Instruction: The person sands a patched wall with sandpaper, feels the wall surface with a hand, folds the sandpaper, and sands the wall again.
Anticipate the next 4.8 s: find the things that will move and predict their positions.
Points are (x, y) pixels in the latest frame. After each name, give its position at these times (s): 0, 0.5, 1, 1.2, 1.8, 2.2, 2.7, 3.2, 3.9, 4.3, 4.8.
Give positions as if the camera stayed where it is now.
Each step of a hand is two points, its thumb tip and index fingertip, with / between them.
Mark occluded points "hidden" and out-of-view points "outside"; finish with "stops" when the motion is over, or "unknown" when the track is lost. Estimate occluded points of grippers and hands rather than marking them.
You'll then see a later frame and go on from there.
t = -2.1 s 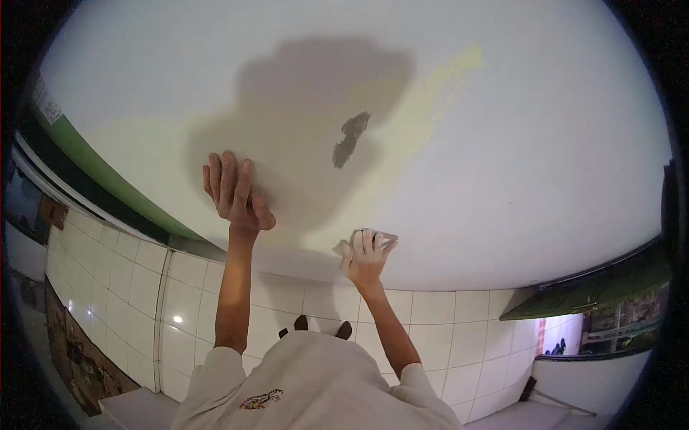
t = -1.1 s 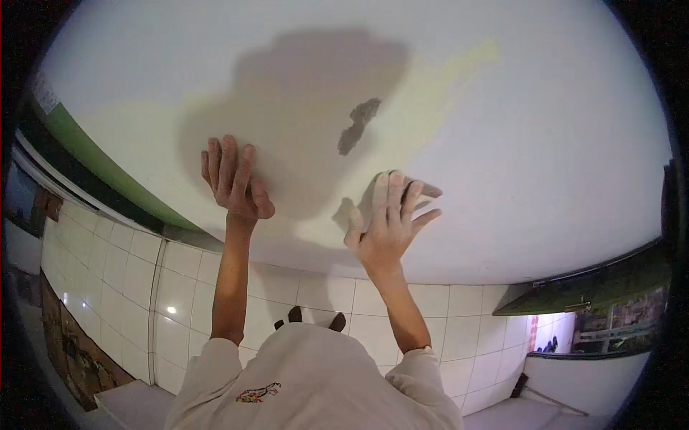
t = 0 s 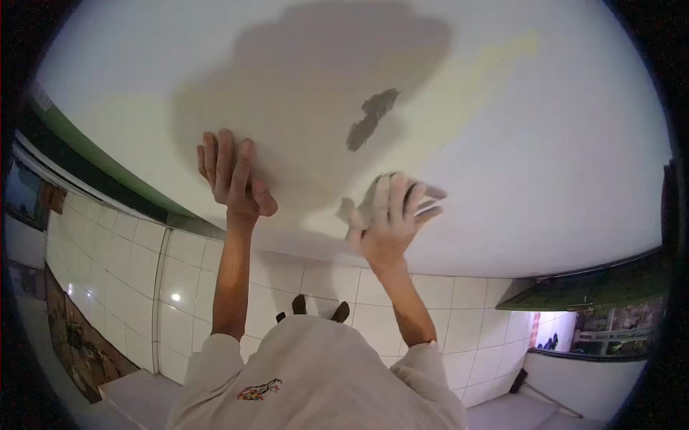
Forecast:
folded piece of sandpaper: (413, 191) (402, 198) (482, 128) (387, 219) (407, 195) (554, 44) (375, 225) (424, 155) (374, 224) (388, 211) (594, 50)
right hand: (353, 206)/(377, 175) (350, 203)/(373, 184) (375, 164)/(434, 106) (344, 233)/(362, 209) (348, 202)/(377, 182) (428, 68)/(536, 12) (335, 233)/(359, 215) (335, 176)/(390, 138) (338, 237)/(359, 218) (337, 220)/(369, 202) (451, 71)/(566, 18)

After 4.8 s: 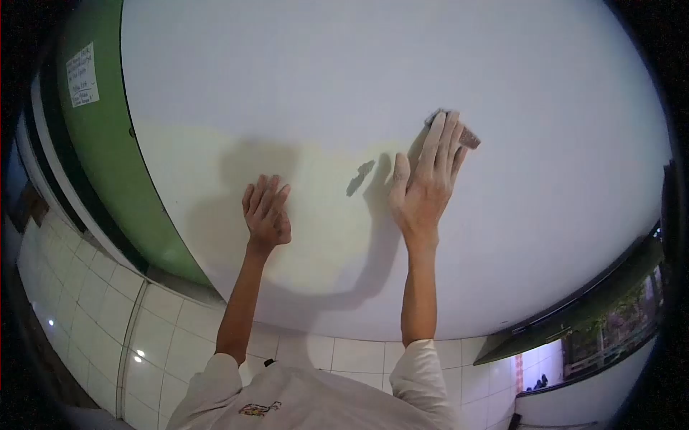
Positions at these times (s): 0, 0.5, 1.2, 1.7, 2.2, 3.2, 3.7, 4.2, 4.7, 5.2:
folded piece of sandpaper: (453, 129) (365, 252) (355, 250) (489, 120) (495, 263) (446, 194) (418, 193) (440, 152) (437, 151) (431, 150)
left hand: (280, 209)/(286, 184) (278, 211)/(286, 187) (276, 212)/(286, 189) (277, 211)/(286, 189) (307, 229)/(327, 210) (322, 218)/(340, 195) (324, 218)/(334, 191) stops
right hand: (397, 152)/(443, 121) (352, 266)/(353, 249) (366, 266)/(359, 252) (520, 148)/(492, 122) (501, 275)/(512, 253) (442, 198)/(457, 178) (417, 214)/(425, 191) (436, 185)/(439, 155) (433, 190)/(439, 157) (424, 191)/(436, 157)

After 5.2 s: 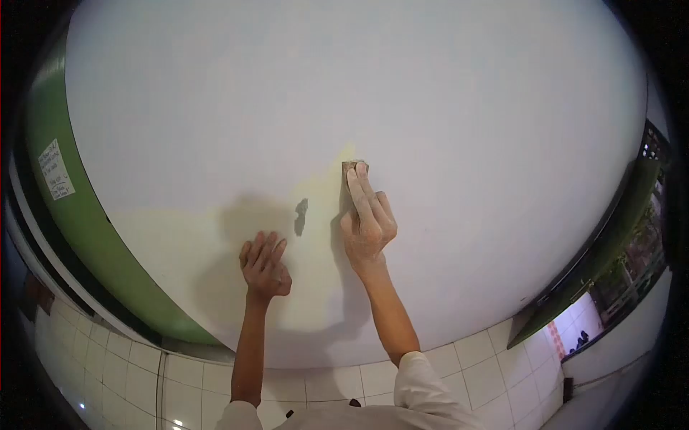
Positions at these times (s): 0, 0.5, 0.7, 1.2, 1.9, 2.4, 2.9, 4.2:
folded piece of sandpaper: (353, 172) (354, 191) (356, 187) (360, 172) (346, 234) (359, 180) (361, 153) (338, 263)
right hand: (362, 212)/(356, 178) (362, 224)/(354, 197) (364, 220)/(352, 190) (367, 207)/(358, 176) (354, 255)/(346, 234) (364, 219)/(355, 189) (369, 204)/(359, 167) (344, 278)/(340, 258)

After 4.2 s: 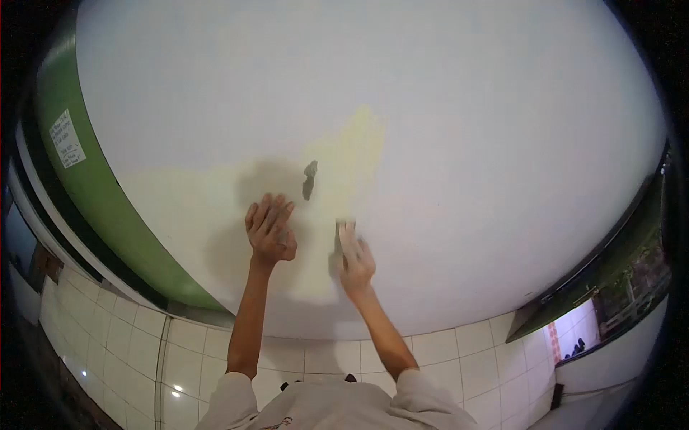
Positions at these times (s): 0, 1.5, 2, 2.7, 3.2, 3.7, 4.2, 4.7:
folded piece of sandpaper: (344, 229) (358, 149) (359, 152) (367, 177) (365, 192) (355, 228) (394, 92) (358, 247)
right hand: (349, 245)/(347, 224) (365, 190)/(359, 155) (368, 192)/(356, 155) (372, 201)/(364, 168) (370, 216)/(362, 185) (363, 246)/(354, 225) (400, 149)/(392, 98) (363, 260)/(356, 244)

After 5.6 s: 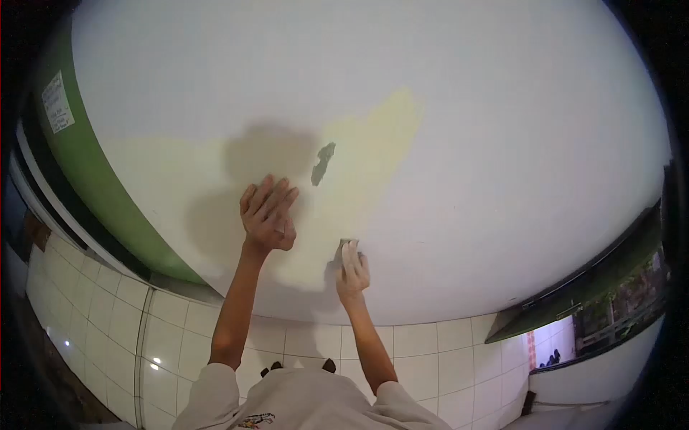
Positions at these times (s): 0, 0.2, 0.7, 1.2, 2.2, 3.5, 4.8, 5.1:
folded piece of sandpaper: (348, 246) (337, 265) (374, 249) (364, 218) (362, 228) (390, 206) (350, 240) (337, 276)
right hand: (352, 260)/(347, 244) (341, 281)/(336, 265) (375, 268)/(376, 250) (364, 243)/(357, 218) (366, 252)/(358, 228) (393, 250)/(389, 212) (353, 263)/(347, 239) (347, 301)/(341, 276)

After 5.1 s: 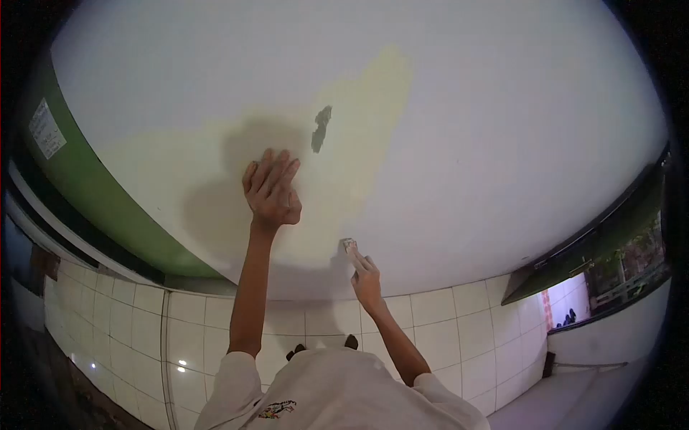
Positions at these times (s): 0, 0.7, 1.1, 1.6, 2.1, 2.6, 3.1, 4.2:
folded piece of sandpaper: (349, 245) (356, 225) (360, 231) (345, 226) (360, 213) (343, 239) (368, 212) (359, 198)
right hand: (362, 270)/(352, 244) (360, 246)/(356, 224) (371, 259)/(364, 232) (353, 245)/(345, 226) (366, 248)/(360, 219) (347, 261)/(342, 240) (375, 248)/(367, 215) (362, 231)/(363, 201)

